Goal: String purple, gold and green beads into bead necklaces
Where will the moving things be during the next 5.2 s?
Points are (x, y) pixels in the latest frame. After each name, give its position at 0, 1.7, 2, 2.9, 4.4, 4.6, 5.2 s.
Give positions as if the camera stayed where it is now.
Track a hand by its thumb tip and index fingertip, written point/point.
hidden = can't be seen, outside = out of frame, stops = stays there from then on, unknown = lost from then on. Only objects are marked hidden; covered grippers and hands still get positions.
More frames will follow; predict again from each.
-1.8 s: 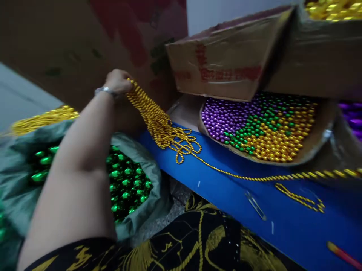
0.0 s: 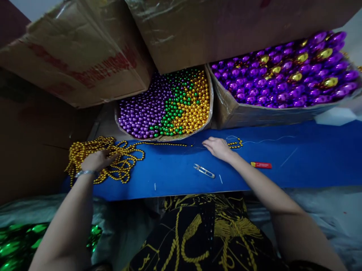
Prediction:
short gold bead strand: (235, 144) (236, 141) (235, 143) (245, 153) (234, 154) stops
thin white thread: (266, 140) (337, 157) (273, 182) hidden (237, 153) (235, 153) (232, 150)

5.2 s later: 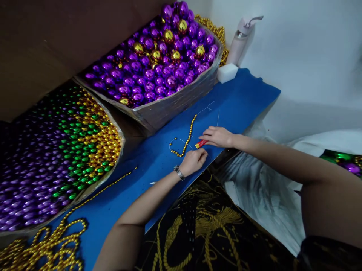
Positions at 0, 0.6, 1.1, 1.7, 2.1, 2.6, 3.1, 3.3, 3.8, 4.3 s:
short gold bead strand: (187, 141) (190, 131) (191, 126) (194, 135) (193, 136) (198, 123) (188, 136) (185, 138) (184, 138) (181, 140)
metal thread snips: (153, 183) (182, 175) (213, 167) (251, 146) (256, 143) (231, 140) (217, 136) stops
thin white thread: (182, 141) (201, 151) hidden hidden hidden hidden (187, 159) (185, 160) (183, 156) (181, 155)
left hand: (206, 155)/(207, 158) (198, 147)/(197, 150) (210, 140)/(209, 144) (236, 136)/(234, 140) (238, 136)/(237, 141) (210, 134)/(207, 136) (178, 147)/(179, 149) (175, 149)/(177, 151) (173, 155)/(174, 155) (174, 155)/(178, 156)
right hand: (206, 141)/(201, 137) (164, 185)/(160, 183) (218, 163)/(209, 165) (243, 146)/(238, 142) (246, 144)/(240, 140) (228, 140)/(226, 136) (218, 124)/(214, 126) (221, 126)/(220, 128) (225, 122)/(223, 123) (220, 125)/(220, 126)

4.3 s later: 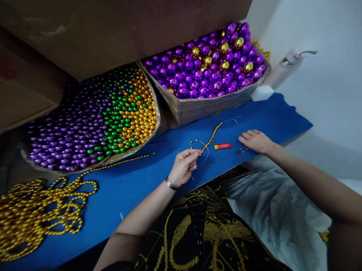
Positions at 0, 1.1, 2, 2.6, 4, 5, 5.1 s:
short gold bead strand: (210, 140) (210, 139) (210, 139) (210, 137) (231, 129) (213, 131) (212, 132)
thin white thread: (206, 154) (205, 150) (206, 150) hidden (250, 84) (206, 160) (206, 160)
left hand: (201, 152)/(201, 154) (199, 155)/(200, 152) (201, 155)/(202, 153) (196, 140)/(194, 144) (227, 154)/(228, 155) (210, 138)/(212, 135) (210, 137)/(212, 135)
right hand: (243, 139)/(241, 141) (211, 161)/(206, 163) (209, 162)/(205, 163) (204, 156)/(199, 155) unknown

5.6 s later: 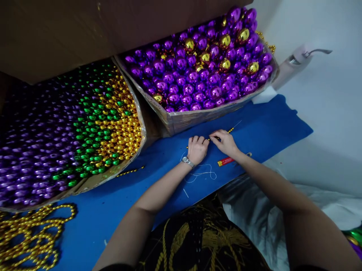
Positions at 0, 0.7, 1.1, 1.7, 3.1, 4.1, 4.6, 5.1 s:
short gold bead strand: (209, 139) (214, 136) (212, 136) (213, 136) (230, 133) (230, 133) (222, 139) (223, 142)
left hand: (208, 143)/(207, 144) (210, 138)/(210, 138) (210, 139)/(209, 139) (212, 140)/(211, 138) (210, 141)/(210, 139) (213, 142)/(214, 134) (218, 141)/(215, 142) (215, 140)/(214, 139)
right hand: (211, 137)/(209, 137) (217, 134)/(216, 133) (215, 137)/(212, 137) (217, 136)/(214, 134) (215, 139)/(215, 139) (217, 139)/(216, 139) (225, 145)/(223, 143) (268, 173)/(268, 176)

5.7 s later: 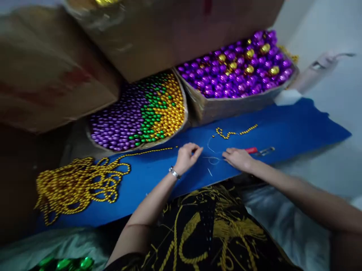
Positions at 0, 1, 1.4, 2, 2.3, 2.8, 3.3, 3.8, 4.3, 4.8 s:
long thin needle: hidden (188, 126) (185, 128) (184, 129) (188, 127) (209, 113) (209, 113) (207, 114) (208, 117) (202, 133)
thin white thread: (211, 157) (203, 144) (199, 143) (201, 142) (204, 143) (213, 138) (214, 138) (213, 137) (213, 140) (209, 153)
small green bead: hidden hidden (160, 116) (164, 118) (168, 117) (215, 125) (216, 123) (215, 124) (214, 128) (209, 144)
left hand: (201, 147)/(199, 152) (157, 116)/(162, 115) (157, 113)/(162, 113) (163, 115)/(168, 115) (166, 115)/(172, 115) (208, 83)/(210, 81) (213, 90)/(214, 85) (202, 94)/(204, 82) (203, 92)/(206, 76) (176, 116)/(175, 108)
right hand: (227, 158)/(226, 157) (200, 137)/(196, 134) (196, 135)/(192, 135) (197, 134)/(192, 134) (199, 134)/(195, 134) (218, 128)/(215, 129) (218, 127)/(215, 128) (218, 128)/(216, 128) (217, 132)/(214, 132) (211, 148)/(209, 147)

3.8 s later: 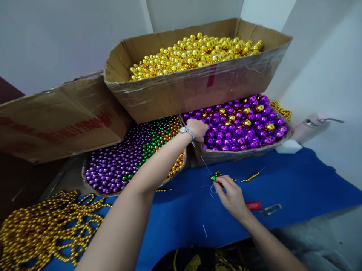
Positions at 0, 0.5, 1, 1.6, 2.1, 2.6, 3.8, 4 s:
long thin needle: (206, 166) (206, 169) (199, 189) (179, 207) (180, 208) (183, 209) (182, 195) (180, 194)
thin white thread: (212, 190) (210, 195) (204, 218) (195, 243) (195, 238) (193, 227) (194, 222) (193, 221)
small green bead: (213, 178) (212, 183) (205, 203) (191, 222) (190, 219) (190, 214) (194, 211) (193, 210)
large gold bead: hidden hidden (169, 172) (158, 195) (161, 202) (166, 211) (188, 204) (187, 203)
left hand: (202, 142)/(205, 131) (203, 141)/(207, 126) (173, 173)/(174, 162) (154, 195)/(156, 187) (161, 206)/(161, 191) (169, 218)/(165, 200) (145, 173)/(149, 171) (149, 174)/(152, 174)
right hand: (216, 183)/(214, 183) (214, 188)/(212, 188) (207, 210)/(205, 208) (196, 230)/(194, 228) (195, 226)/(192, 223) (194, 222)/(191, 218) (197, 217)/(196, 215) (197, 216)/(195, 214)

